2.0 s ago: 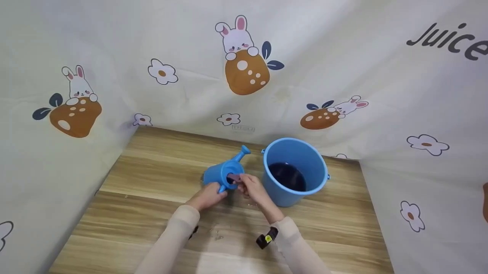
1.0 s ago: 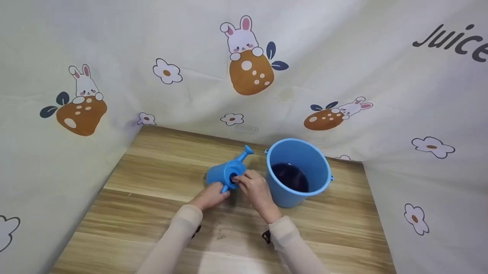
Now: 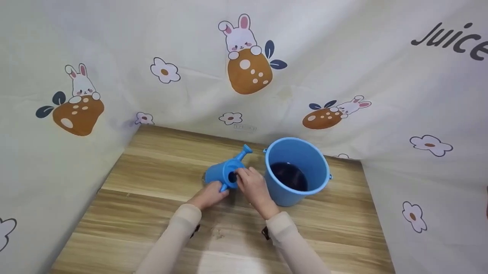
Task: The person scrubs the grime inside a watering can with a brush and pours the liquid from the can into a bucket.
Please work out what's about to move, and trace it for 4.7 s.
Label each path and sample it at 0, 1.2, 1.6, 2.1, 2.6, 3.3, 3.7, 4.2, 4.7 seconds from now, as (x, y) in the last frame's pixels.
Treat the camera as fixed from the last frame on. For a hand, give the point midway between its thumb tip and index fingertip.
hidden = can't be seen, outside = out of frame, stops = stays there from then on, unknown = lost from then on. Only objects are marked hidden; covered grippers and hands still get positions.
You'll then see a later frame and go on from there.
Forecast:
right hand: (233, 176) (238, 184) (233, 185) (236, 184) (234, 186) (236, 183) (234, 185) (238, 182) (240, 181)

